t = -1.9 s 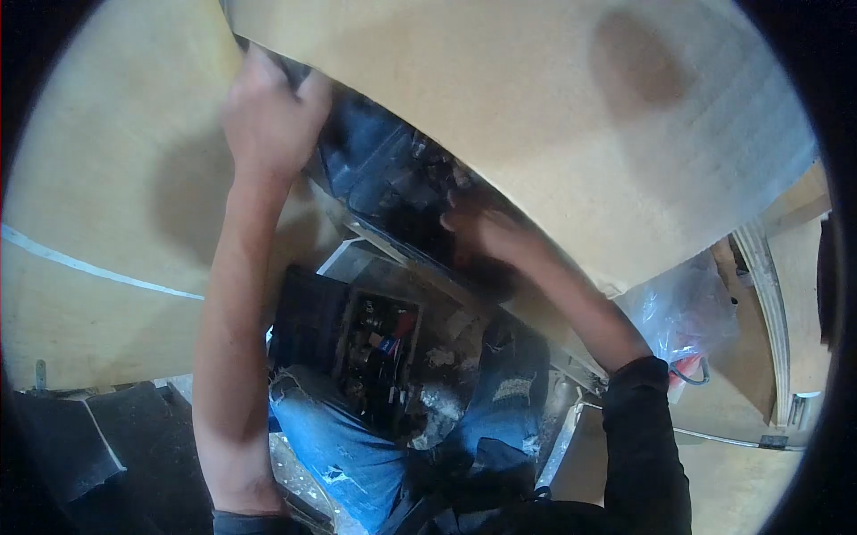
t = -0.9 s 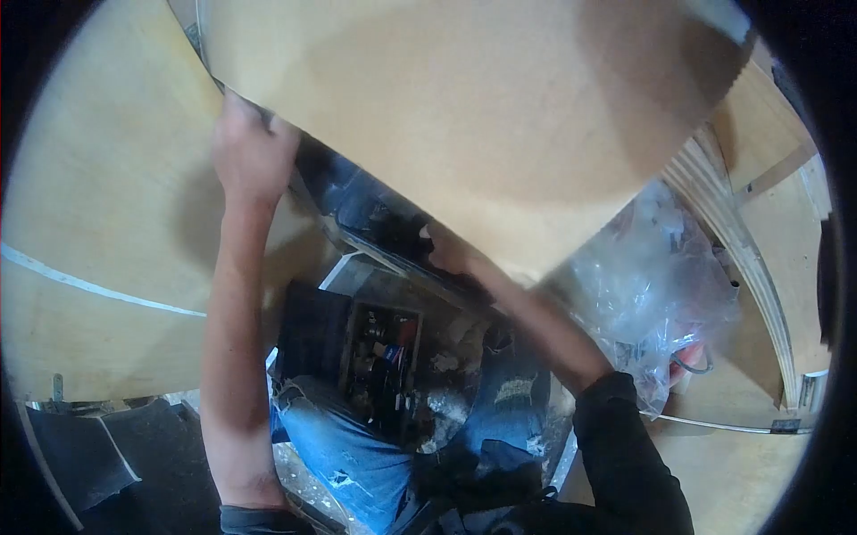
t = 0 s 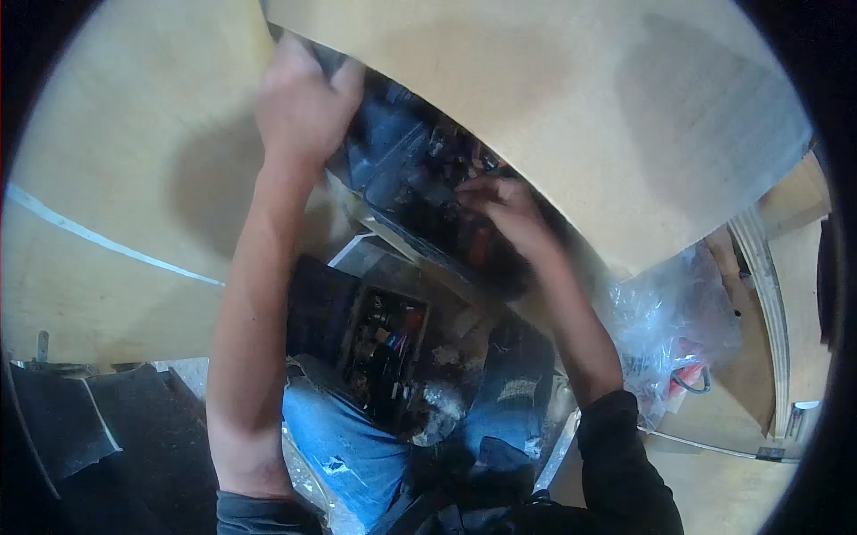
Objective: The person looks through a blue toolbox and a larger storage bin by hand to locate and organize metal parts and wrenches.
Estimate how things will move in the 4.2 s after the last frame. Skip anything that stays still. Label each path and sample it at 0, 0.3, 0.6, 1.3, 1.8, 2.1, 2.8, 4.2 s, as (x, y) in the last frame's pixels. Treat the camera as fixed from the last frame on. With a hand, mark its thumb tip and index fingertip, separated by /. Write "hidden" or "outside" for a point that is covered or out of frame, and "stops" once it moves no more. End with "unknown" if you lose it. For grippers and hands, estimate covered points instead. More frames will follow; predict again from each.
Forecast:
black storage bin lid: (368, 118) (371, 96) (365, 72) (364, 63) (372, 63) (371, 62) (379, 68) (371, 78)
large cardboard sheet: (583, 100) (603, 84) (631, 75) (628, 20) (646, 50) (635, 56) (620, 79) (615, 81)
left hand: (341, 58)/(318, 34) (336, 61)/(311, 41) (333, 57)/(297, 23) (330, 56)/(293, 24) (337, 53)/(298, 12) stops
right hand: (470, 208)/(462, 198) (457, 214)/(453, 206) (465, 243)/(452, 232) (468, 156)/(466, 147) (481, 147)/(475, 136) (470, 145)/(471, 141) (472, 128)/(467, 121) (476, 167)/(476, 156)

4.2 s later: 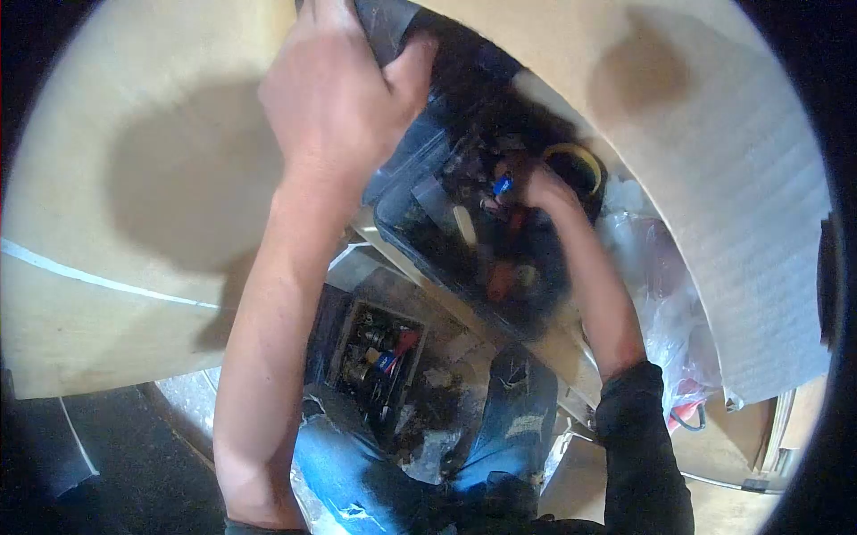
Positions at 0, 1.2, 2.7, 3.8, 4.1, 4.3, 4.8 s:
black storage bin lid: (442, 74) (436, 77) (428, 95) (441, 71) (440, 54) (445, 47) (452, 42)
large cardboard sheet: (696, 140) (703, 128) (702, 130) (699, 103) (678, 79) stops
short chrome socket: hidden (519, 163) (533, 238) hidden hidden hidden hidden
left hand: (407, 26)/outside (411, 40)/outside (423, 45)/outside (422, 51)/(347, 5) (430, 43)/outside (434, 28)/outside (411, 40)/outside
right hand: (499, 187)/(499, 175) (536, 165)/(510, 157) (533, 253)/(529, 219) (519, 127)/(519, 130) (491, 128)/(500, 125) (503, 116)/(510, 114) (520, 115)/(527, 114)

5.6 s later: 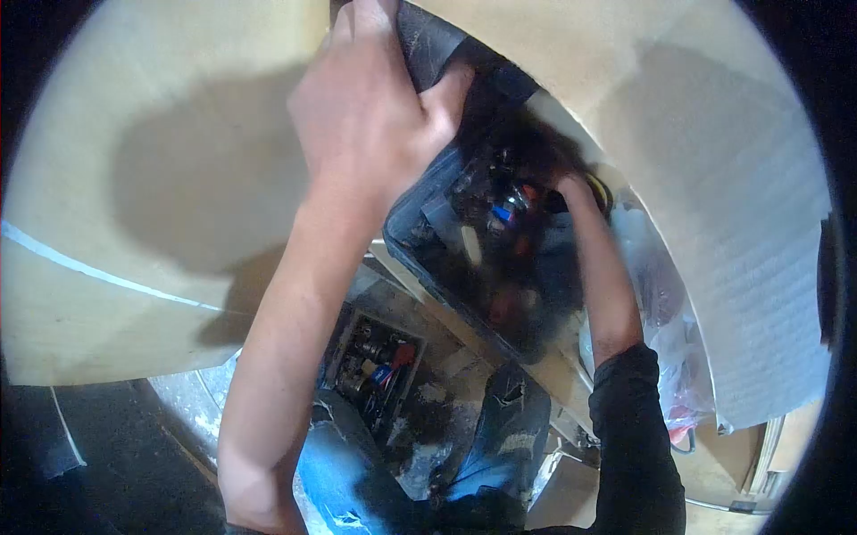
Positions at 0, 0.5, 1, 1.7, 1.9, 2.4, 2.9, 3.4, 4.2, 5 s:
black storage bin lid: (475, 74) (462, 101) (439, 138) (444, 166) (433, 135) stops
large cardboard sheet: (696, 134) (692, 153) (679, 161) (650, 177) (712, 182) stops
steel socket: hidden (513, 163) (524, 262) (529, 272) (537, 277) (503, 265) (463, 234) stops
left hand: (450, 69)/outside (451, 66)/outside (453, 69)/outside (486, 134)/(446, 42) (505, 235)/(485, 184) (497, 255)/(483, 251) (481, 243)/(465, 246) stops
right hand: (517, 155)/(522, 155) (520, 174)/(514, 181) (545, 270)/(535, 285) (527, 284)/(520, 276) (524, 286)/(518, 276) (510, 288)/(512, 274) (514, 168)/(522, 161) (505, 126)/(509, 119) (481, 163)/(495, 143) (485, 183)/(505, 156)

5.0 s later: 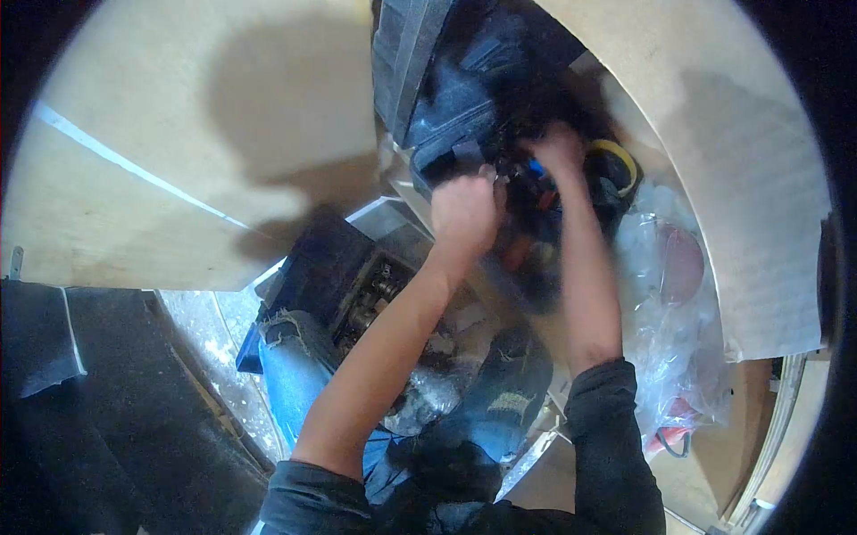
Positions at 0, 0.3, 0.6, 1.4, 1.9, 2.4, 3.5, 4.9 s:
yellow tape roll: (609, 169) (609, 169) (609, 169) (604, 159) (603, 168) (611, 166) (593, 146) hidden
dark gray work glove: (579, 194) (579, 194) (579, 194) (579, 194) (583, 191) (565, 178) hidden hidden
right hand: (517, 136)/(540, 115) (561, 138)/(571, 135) (520, 137)/(529, 120) (588, 141)/(604, 134) (593, 179)/(615, 189) (567, 162)/(584, 160) (598, 127)/(611, 118) (622, 142)/(626, 138)

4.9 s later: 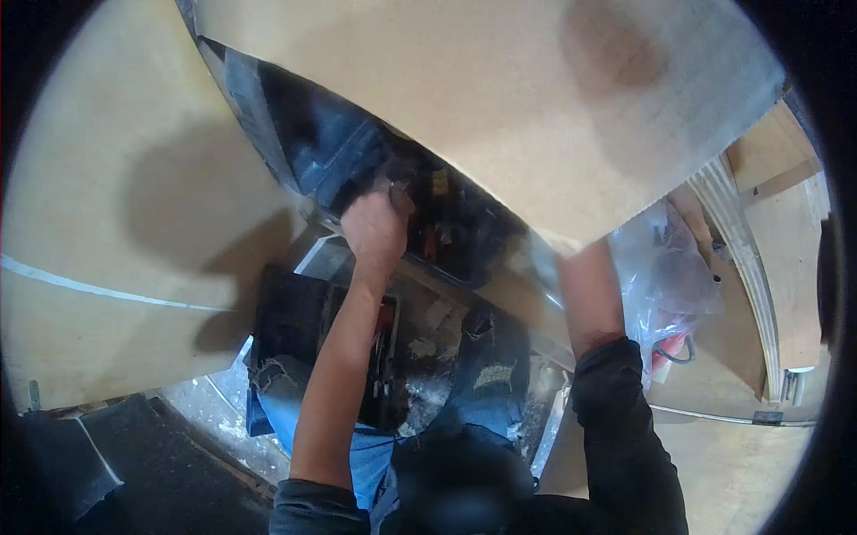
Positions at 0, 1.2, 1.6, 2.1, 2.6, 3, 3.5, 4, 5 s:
steel socket: (383, 186) hidden (381, 185) (382, 185) (379, 184) (377, 184) (381, 182) (385, 186) (388, 380)
shiny chrome socket: hidden hidden hidden hidden hidden hidden hidden (457, 193) (456, 350)
left hand: (400, 200)/(390, 199) (394, 193)/(387, 198) (395, 189)/(388, 194) (400, 191)/(391, 197) (396, 189)/(385, 199) (393, 182)/(384, 190) (396, 185)/(387, 194) (400, 184)/(391, 188) (405, 392)/(401, 373)
right hand: (494, 102)/(500, 96) (482, 132)/(487, 128) (472, 134)/(486, 124) (428, 182)/(439, 174) (482, 148)/(494, 151) (483, 157)/(500, 142) (448, 181)/(456, 173) (465, 190)/(469, 190) (471, 346)/(452, 330)

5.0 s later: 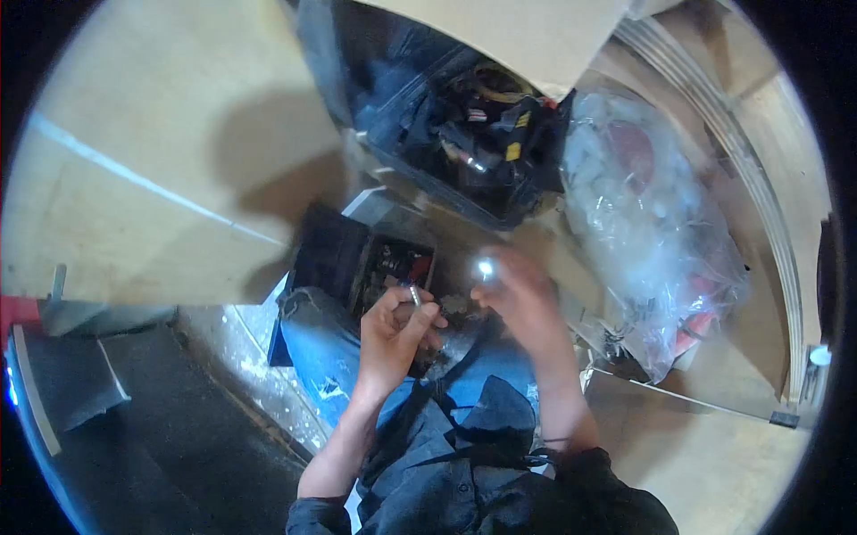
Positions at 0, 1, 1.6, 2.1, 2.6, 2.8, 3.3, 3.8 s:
steel socket: (415, 296) (440, 341) (445, 345) (421, 330) (417, 329) (419, 330) hidden hidden
shiny chrome socket: (485, 270) hidden hidden (453, 338) (471, 316) (472, 311) (460, 318) (449, 323)
left hand: (430, 308)/(429, 292) (448, 358)/(438, 328) (454, 357)/(444, 333) (428, 346)/(424, 315) (428, 341)/(424, 311) (430, 339)/(423, 312) (443, 339)/(449, 324) (436, 330)/(450, 332)
right hand: (499, 266)/(483, 252) (459, 321)/(451, 320) (454, 324)/(442, 329) (455, 325)/(446, 315) (492, 306)/(467, 295) (491, 300)/(464, 291) (471, 318)/(457, 296) (453, 337)/(445, 303)

